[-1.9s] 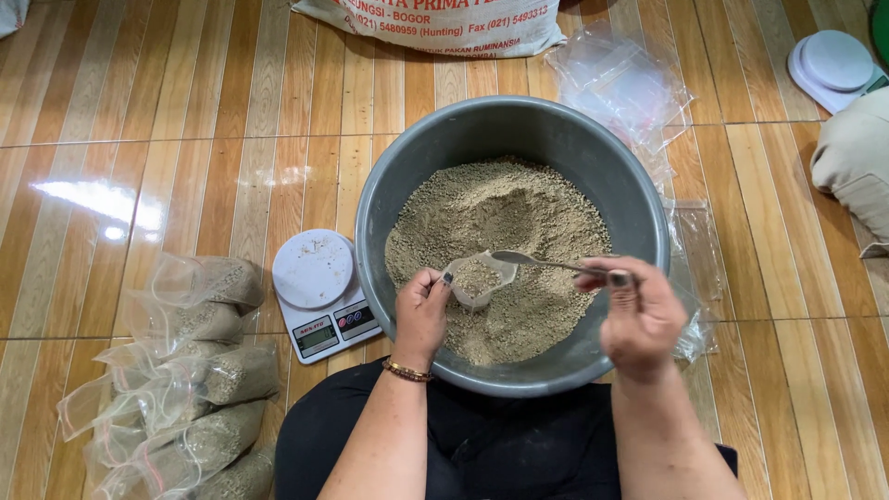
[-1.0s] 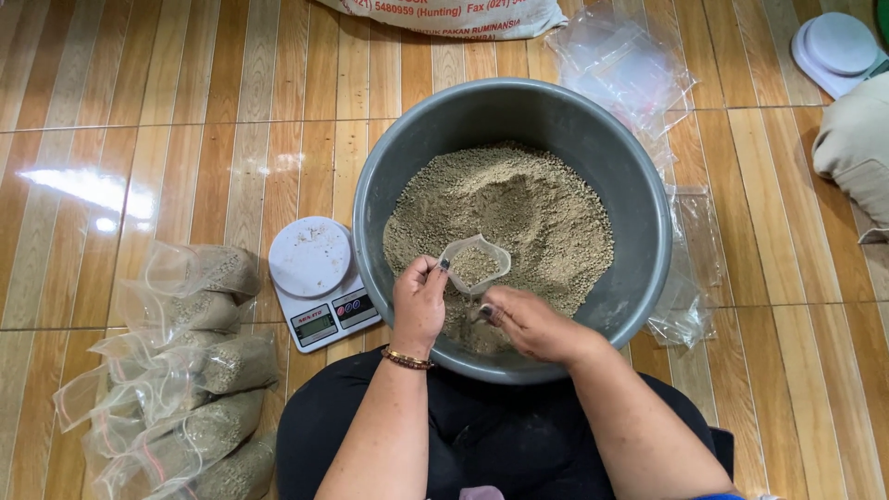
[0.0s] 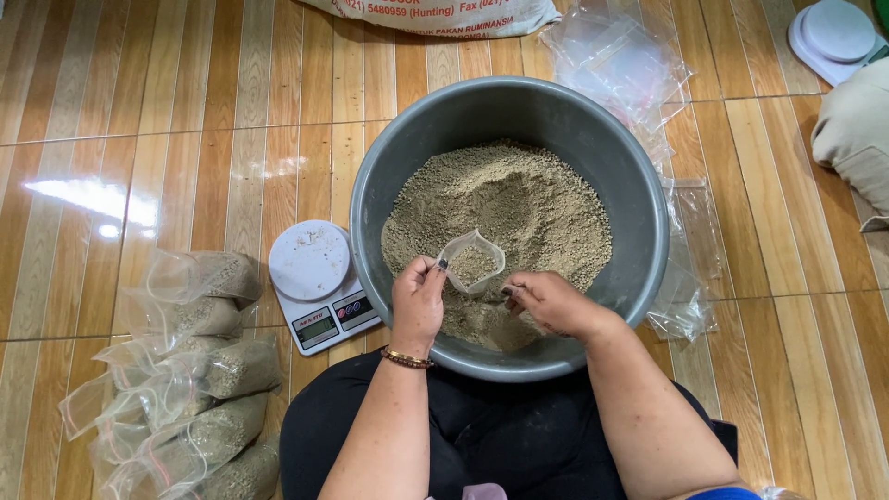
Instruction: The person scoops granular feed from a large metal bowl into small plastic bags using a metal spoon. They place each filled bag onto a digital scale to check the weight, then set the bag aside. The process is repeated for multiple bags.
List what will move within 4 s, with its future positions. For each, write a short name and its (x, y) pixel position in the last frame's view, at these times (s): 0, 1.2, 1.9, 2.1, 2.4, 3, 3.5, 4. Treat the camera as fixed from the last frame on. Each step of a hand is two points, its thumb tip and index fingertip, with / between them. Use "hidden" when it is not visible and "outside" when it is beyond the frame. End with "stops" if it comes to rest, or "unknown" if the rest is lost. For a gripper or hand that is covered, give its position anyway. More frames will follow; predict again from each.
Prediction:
metal spoon: (506, 301) (543, 251) (523, 288) (516, 298) (519, 295) (554, 263) (496, 270) (500, 267)
right hand: (513, 288)/(509, 299) (614, 234)/(596, 237) (529, 280)/(519, 280) (517, 283)/(507, 294) (542, 251)/(529, 261) (627, 223)/(604, 221) (511, 285)/(500, 280) (516, 278)/(505, 275)

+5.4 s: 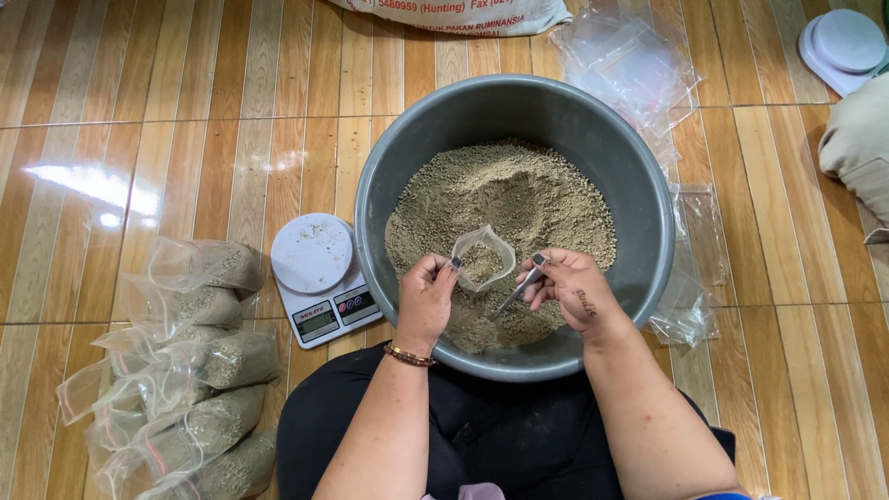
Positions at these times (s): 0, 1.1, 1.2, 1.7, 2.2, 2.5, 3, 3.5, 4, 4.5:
metal spoon: (514, 294) (537, 251) (568, 243) (522, 291) (527, 291) (545, 286) (538, 249) (576, 245) (563, 273) (558, 268)
small clear plastic bag of feed: (482, 261) (480, 262) (481, 262) (479, 260) (479, 260) (479, 260) (481, 260) (478, 259) (461, 255) (453, 239)
left hand: (455, 264)/(457, 278) (453, 270)/(457, 279) (451, 269)/(455, 278) (454, 266)/(455, 281) (455, 267)/(456, 280) (455, 266)/(458, 279) (460, 267)/(460, 287) (470, 285)/(474, 301) (452, 254)/(463, 267) (440, 244)/(455, 261)
right hand: (534, 258)/(524, 265) (594, 263)/(573, 259) (644, 257)/(619, 250) (525, 279)/(518, 288) (551, 249)/(540, 260) (600, 234)/(583, 241) (607, 242)/(584, 240) (666, 256)/(637, 252) (607, 270)/(590, 266) (595, 260)/(581, 258)

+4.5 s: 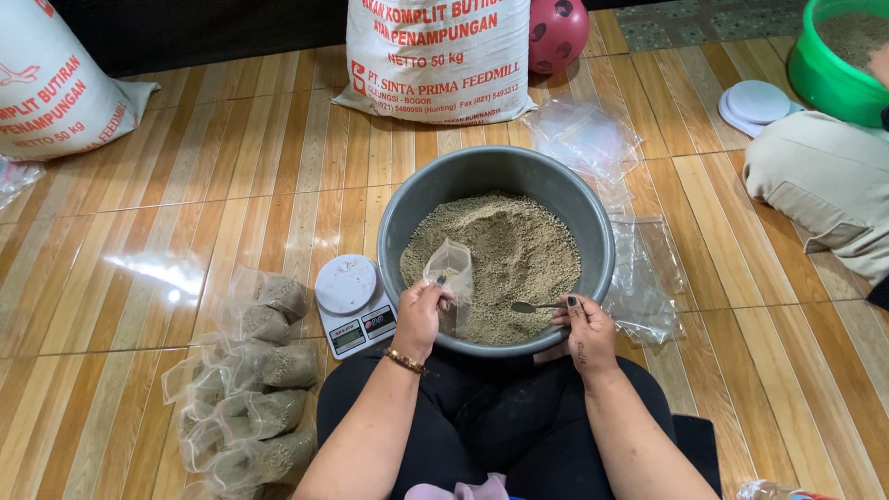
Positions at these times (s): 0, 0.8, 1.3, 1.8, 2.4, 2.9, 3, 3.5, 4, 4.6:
metal spoon: (543, 306) (550, 314) (554, 312) (562, 313) stops
small clear plastic bag of feed: (450, 282) (432, 288) (340, 264) (345, 281) stops
left hand: (440, 286)/(453, 299) (428, 294)/(437, 308) (318, 249)/(334, 258) (337, 281)/(348, 285) (332, 278)/(338, 281) (339, 296)/(345, 299) (338, 296)/(341, 304) (333, 286)/(331, 301) (329, 288)/(332, 300) (335, 282)/(316, 272)
right hand: (573, 297)/(561, 296) (577, 304)/(565, 302) (587, 303)/(576, 301) (596, 307)/(586, 306) stops

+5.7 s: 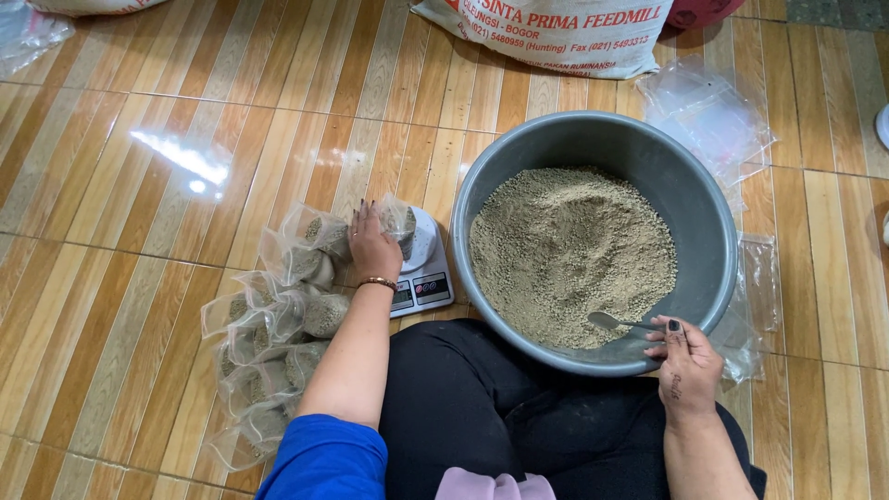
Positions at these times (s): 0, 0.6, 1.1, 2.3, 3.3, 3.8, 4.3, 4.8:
metal spoon: (626, 324) (626, 318) (626, 316) (624, 312) (622, 313) (604, 318) (577, 275) (547, 277)
small clear plastic bag of feed: (396, 222) (396, 223) (398, 224) (384, 224) (381, 223) (377, 234) stops
left hand: (380, 235)/(376, 202) (396, 234)/(391, 211) (383, 244)/(395, 204) (369, 230)/(376, 239) (353, 228)/(350, 221) (410, 280)/(392, 261) (494, 327)/(495, 305) (516, 336)/(516, 322)
right hand: (671, 324)/(662, 319) (672, 319)/(660, 315) (669, 317)/(659, 313) (667, 310)/(657, 305) (665, 309)/(654, 304) (623, 313)/(616, 309) (609, 265)/(596, 262) (577, 259)/(564, 261)

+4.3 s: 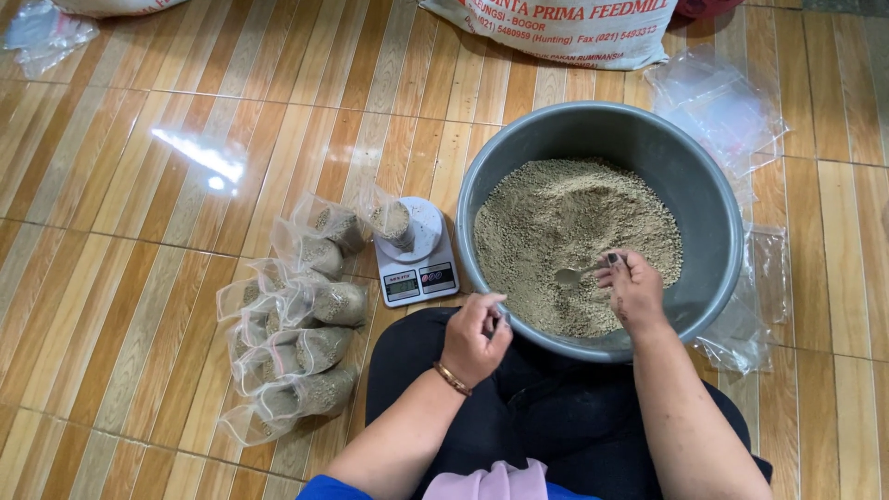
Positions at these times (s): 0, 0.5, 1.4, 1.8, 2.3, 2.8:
metal spoon: (588, 269) (557, 272) (564, 252) (476, 207) (421, 195) (411, 205)
left hand: (503, 320)/(504, 297) (524, 328)/(525, 314) (545, 351)/(534, 350) (546, 347)/(540, 345) (548, 357)/(533, 361) (550, 358)/(528, 365)
right hand: (619, 260)/(606, 257) (587, 253)/(574, 256) (624, 231)/(613, 231) (534, 179)/(522, 183) (463, 170)/(454, 173) (430, 192)/(422, 188)

